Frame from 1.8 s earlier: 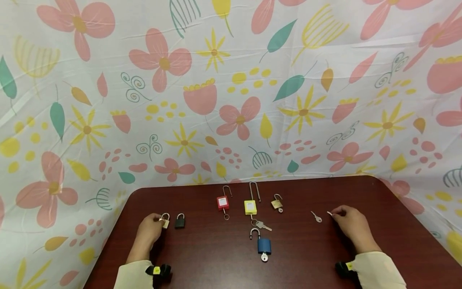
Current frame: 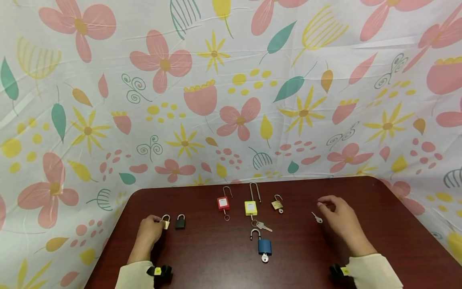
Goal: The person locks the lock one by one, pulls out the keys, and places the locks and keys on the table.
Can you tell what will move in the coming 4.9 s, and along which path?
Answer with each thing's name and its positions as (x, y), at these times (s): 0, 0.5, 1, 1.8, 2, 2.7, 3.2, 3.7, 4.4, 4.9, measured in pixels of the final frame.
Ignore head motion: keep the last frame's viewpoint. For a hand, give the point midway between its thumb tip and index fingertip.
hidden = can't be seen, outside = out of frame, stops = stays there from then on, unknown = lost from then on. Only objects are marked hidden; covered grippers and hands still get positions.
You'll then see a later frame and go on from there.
blue padlock: (264, 246) (264, 246) (264, 246) (264, 246) (264, 244) (264, 246) (264, 245) (262, 244) (259, 235) (253, 227)
large silver key: (264, 258) (264, 258) (264, 258) (264, 258) (264, 259) (264, 260) (264, 260) (263, 258) (259, 250) (253, 241)
left hand: (170, 221) (170, 221) (169, 221) (168, 216) (169, 215) (172, 213) (175, 211) (187, 209) (217, 205) (238, 202)
right hand: (326, 202) (309, 208) (286, 222) (270, 239) (267, 243) (265, 247) (266, 246) (264, 245) (261, 236) (254, 229)

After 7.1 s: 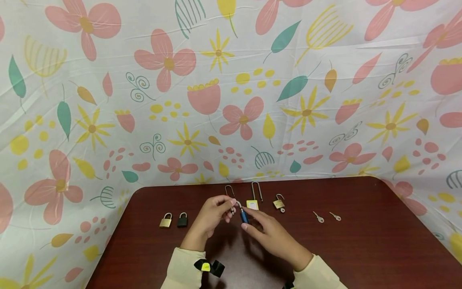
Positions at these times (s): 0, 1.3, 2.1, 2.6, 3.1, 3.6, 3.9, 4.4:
blue padlock: (244, 216) (249, 212) (251, 210) (252, 210) (251, 209) (251, 209) (245, 206) (245, 206)
left hand: (244, 203) (248, 198) (251, 197) (253, 199) (252, 199) (252, 200) (247, 197) (248, 197)
right hand: (249, 216) (255, 212) (258, 211) (259, 211) (258, 210) (257, 211) (259, 208) (261, 211)

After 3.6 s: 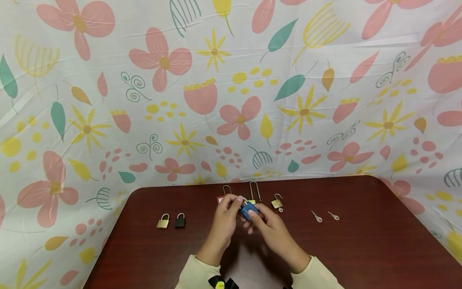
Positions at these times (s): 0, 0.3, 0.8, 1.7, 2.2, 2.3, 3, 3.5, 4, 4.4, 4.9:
blue padlock: (248, 210) (243, 207) (243, 206) (241, 204) (238, 202) (237, 201) (236, 201) (227, 201) (214, 204) (203, 209) (187, 222)
large silver key: hidden (253, 213) (252, 213) (251, 210) (249, 209) (248, 209) (248, 209) (259, 201) (275, 195) (285, 200) (297, 207)
left hand: (250, 200) (244, 197) (245, 197) (242, 196) (239, 194) (238, 194) (237, 193) (230, 191) (221, 189) (212, 196) (196, 210)
right hand: (255, 212) (257, 209) (259, 211) (257, 211) (256, 210) (255, 210) (257, 209) (266, 199) (283, 198) (293, 203) (306, 211)

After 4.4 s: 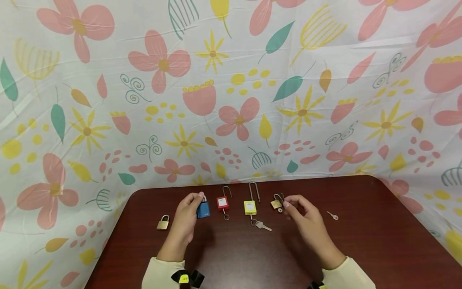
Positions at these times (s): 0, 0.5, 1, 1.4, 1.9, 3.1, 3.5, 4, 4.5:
blue padlock: (203, 210) (187, 223) (181, 237) (183, 246) (185, 248) stops
large silver key: (284, 200) (296, 207) (304, 218) (309, 234) (317, 239) (322, 241) (322, 241) (322, 241) hidden
left hand: (211, 197) (196, 211) (192, 225) (193, 234) (194, 237) (194, 240) stops
right hand: (292, 203) (305, 211) (311, 221) (316, 231) (324, 237) (330, 238) (330, 238) (331, 238) (318, 226)

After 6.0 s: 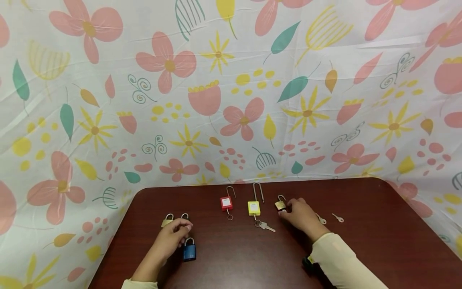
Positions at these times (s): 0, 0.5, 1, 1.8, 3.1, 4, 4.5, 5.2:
brass padlock: (280, 205) (280, 205) (280, 204) (271, 197) (258, 210) (252, 209) stops
small silver key: (284, 211) hidden hidden hidden (265, 217) (263, 212) stops
left hand: (199, 226) (207, 223) (219, 221) (231, 213) (254, 206) stops
right hand: (291, 210) (290, 210) (291, 208) (282, 202) (269, 213) (264, 209) stops

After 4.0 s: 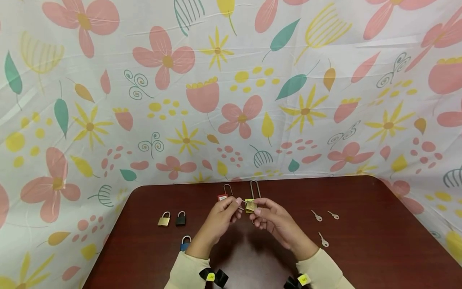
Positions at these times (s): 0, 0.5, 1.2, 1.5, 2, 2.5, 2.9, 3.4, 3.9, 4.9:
brass padlock: (250, 206) (250, 205) (250, 206) (250, 206) (250, 204) (247, 203) (248, 203) (247, 203) (247, 203) (240, 197)
small silver key: (261, 209) (259, 207) (259, 209) (258, 209) (259, 207) (256, 206) (256, 207) (256, 207) (256, 206) (253, 205)
left hand: (248, 206) (249, 206) (250, 206) (251, 207) (251, 204) (248, 202) (248, 202) (247, 203) (247, 202) (240, 198)

